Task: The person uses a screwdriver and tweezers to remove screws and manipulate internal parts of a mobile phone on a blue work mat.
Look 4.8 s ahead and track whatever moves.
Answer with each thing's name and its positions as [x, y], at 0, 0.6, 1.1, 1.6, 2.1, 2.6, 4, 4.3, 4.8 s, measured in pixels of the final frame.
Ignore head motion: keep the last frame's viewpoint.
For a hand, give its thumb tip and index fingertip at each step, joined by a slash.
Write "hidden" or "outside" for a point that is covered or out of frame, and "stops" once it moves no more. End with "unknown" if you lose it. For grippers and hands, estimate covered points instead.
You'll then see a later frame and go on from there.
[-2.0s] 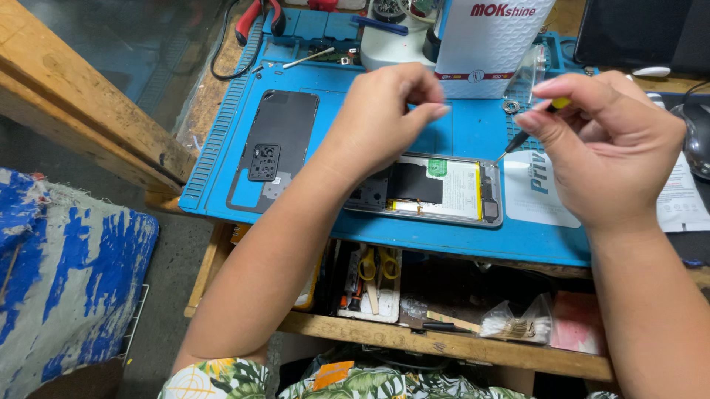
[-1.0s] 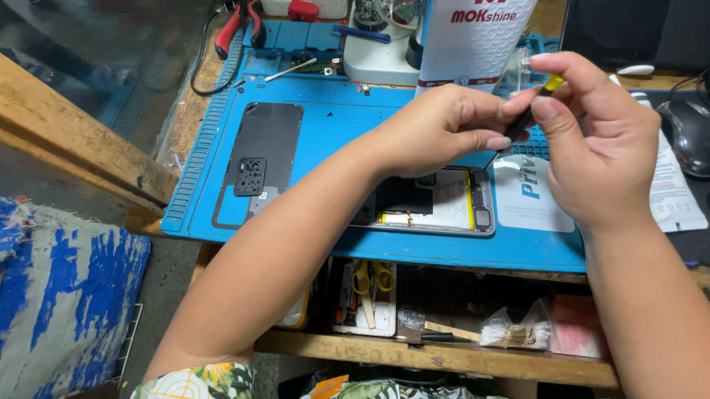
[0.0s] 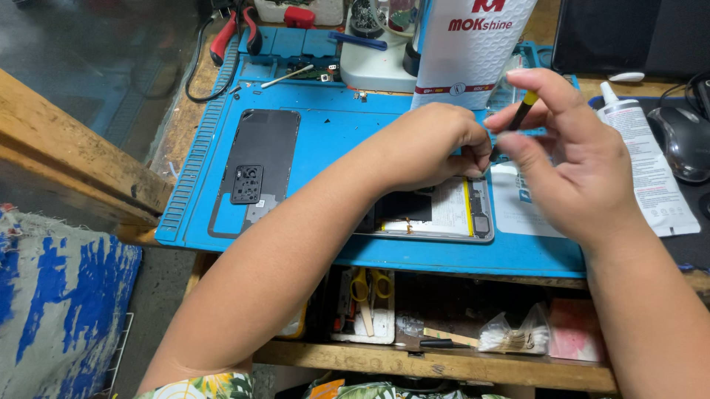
black precision screwdriver with yellow cap: [513, 126] [542, 134] [545, 144] [530, 150] [521, 153] [515, 157] [511, 151] [516, 155] [519, 151]
left hand: [477, 178]/[479, 166] [478, 171]/[477, 167] [480, 178]/[481, 173] [481, 173]/[478, 167] [481, 163]/[485, 154] [367, 121]/[373, 125] [504, 165]/[544, 98] [498, 183]/[527, 121] [470, 190]/[474, 174]
right hand: [509, 140]/[517, 85] [526, 141]/[563, 76] [532, 144]/[571, 85] [516, 154]/[547, 97] [508, 159]/[539, 108] [498, 154]/[523, 112] [516, 148]/[525, 109] [513, 138]/[528, 108] [531, 136]/[534, 106]

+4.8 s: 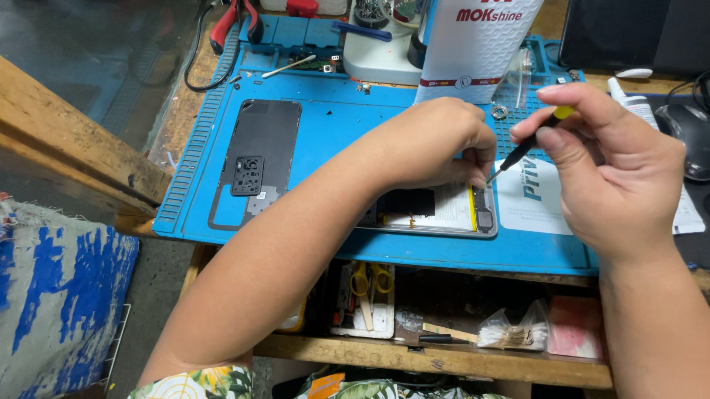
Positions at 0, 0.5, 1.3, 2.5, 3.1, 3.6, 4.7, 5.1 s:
black precision screwdriver with yellow cap: [526, 146] [527, 151] [526, 155] [520, 154] [520, 155] [530, 158] [534, 174] [535, 172]
left hand: [474, 186]/[478, 170] [481, 183]/[479, 175] [486, 171]/[486, 160] [516, 166]/[540, 145] [520, 186]/[513, 161] [480, 197]/[487, 187] [427, 117]/[429, 115] [371, 118]/[367, 109]
right hand: [538, 132]/[542, 100] [528, 154]/[539, 107] [522, 155]/[541, 107] [526, 152]/[533, 116] [507, 156]/[530, 110] [524, 144]/[548, 101] [529, 179]/[552, 125] [527, 167]/[550, 140]

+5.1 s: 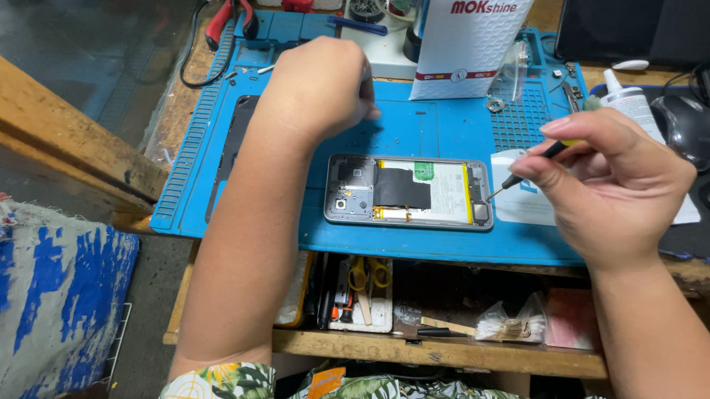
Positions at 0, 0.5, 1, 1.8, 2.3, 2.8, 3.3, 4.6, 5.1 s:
black precision screwdriver with yellow cap: [532, 166] [522, 166] [528, 166] [528, 165] [534, 163] [532, 186] [526, 191] [528, 191] [534, 188]
left hand: [368, 114]/[363, 105] [504, 187]/[552, 101] [527, 186]/[565, 109] [487, 201]/[495, 180] [482, 198]/[482, 192] [488, 196]/[493, 188] [364, 119]/[372, 114] [523, 212]/[586, 109] [528, 219]/[583, 117]
right hand: [524, 161]/[547, 134] [526, 160]/[537, 120] [532, 159]/[543, 126] [536, 162]/[547, 118] [534, 162]/[555, 114] [533, 189]/[550, 137] [537, 199]/[538, 152] [539, 183]/[535, 157] [543, 193]/[550, 160]

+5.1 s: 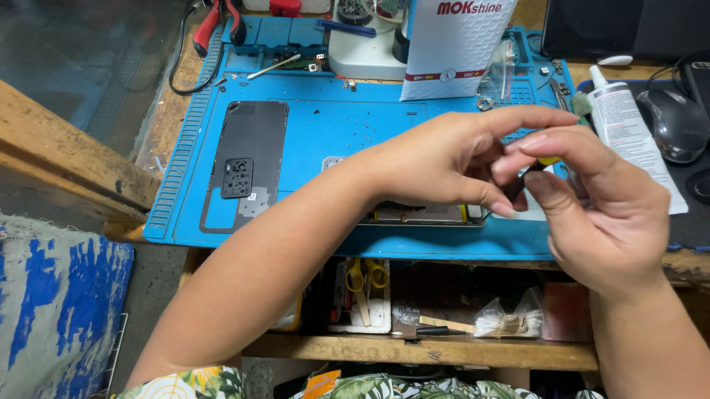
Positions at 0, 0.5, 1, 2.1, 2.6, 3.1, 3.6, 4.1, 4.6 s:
black precision screwdriver with yellow cap: [518, 185] [516, 180] [515, 192] [506, 200] [500, 185] [493, 187] [492, 194] [500, 188] [490, 194]
left hand: [513, 216]/[564, 114] [466, 218]/[476, 207] [471, 226]/[481, 210] [377, 121]/[366, 109] [465, 218]/[495, 126] [502, 221]/[500, 142] [497, 213]/[497, 171] [457, 221]/[459, 207] [459, 214]/[457, 204]
right hand: [526, 190]/[532, 157] [521, 183]/[534, 135] [507, 199]/[527, 142] [489, 220]/[510, 178] [504, 181]/[511, 144] [492, 176]/[506, 152] [491, 187]/[502, 153] [494, 185]/[511, 145] [488, 201]/[500, 153]

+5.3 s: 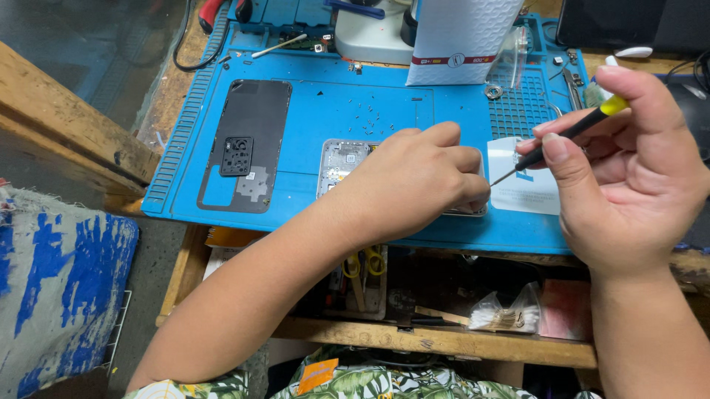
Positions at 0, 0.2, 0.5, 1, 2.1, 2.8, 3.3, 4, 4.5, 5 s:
black precision screwdriver with yellow cap: [551, 144] [548, 143] [552, 140] [543, 143] [524, 149] [505, 142] [510, 146] [506, 148] [495, 153] [499, 151]
left hand: [467, 204]/[472, 199] [470, 206]/[469, 202] [464, 195]/[472, 192] [472, 211]/[468, 204] [374, 120]/[358, 105] [454, 128]/[460, 97] [485, 172]/[492, 130] [493, 161]/[523, 77] [510, 172]/[520, 100] [510, 171]/[521, 86]
right hand: [549, 136]/[598, 87] [541, 138]/[586, 88] [542, 137]/[592, 85] [534, 140]/[576, 91] [523, 147]/[555, 99] [485, 142]/[516, 101] [482, 137]/[533, 101] [499, 149]/[512, 113] [500, 145]/[501, 117] [508, 149]/[510, 118]

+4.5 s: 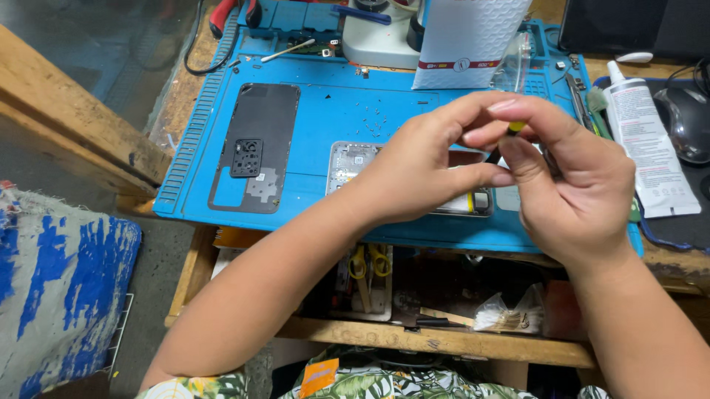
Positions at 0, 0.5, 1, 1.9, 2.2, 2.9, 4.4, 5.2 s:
black precision screwdriver with yellow cap: [496, 155] [499, 153] [506, 149] [506, 148] [506, 153] [520, 137] [511, 136] [509, 135]
left hand: [510, 174]/[519, 104] [511, 173]/[521, 91] [510, 166]/[525, 95] [458, 185]/[462, 177] [466, 182]/[465, 177] [377, 113]/[381, 112] [498, 152]/[518, 84] [488, 167]/[498, 109]
right hand: [500, 147]/[501, 120] [508, 152]/[510, 121] [515, 149]/[522, 111] [505, 161]/[519, 104] [494, 160]/[517, 102] [506, 143]/[548, 86] [509, 111]/[530, 80] [486, 136]/[516, 84]

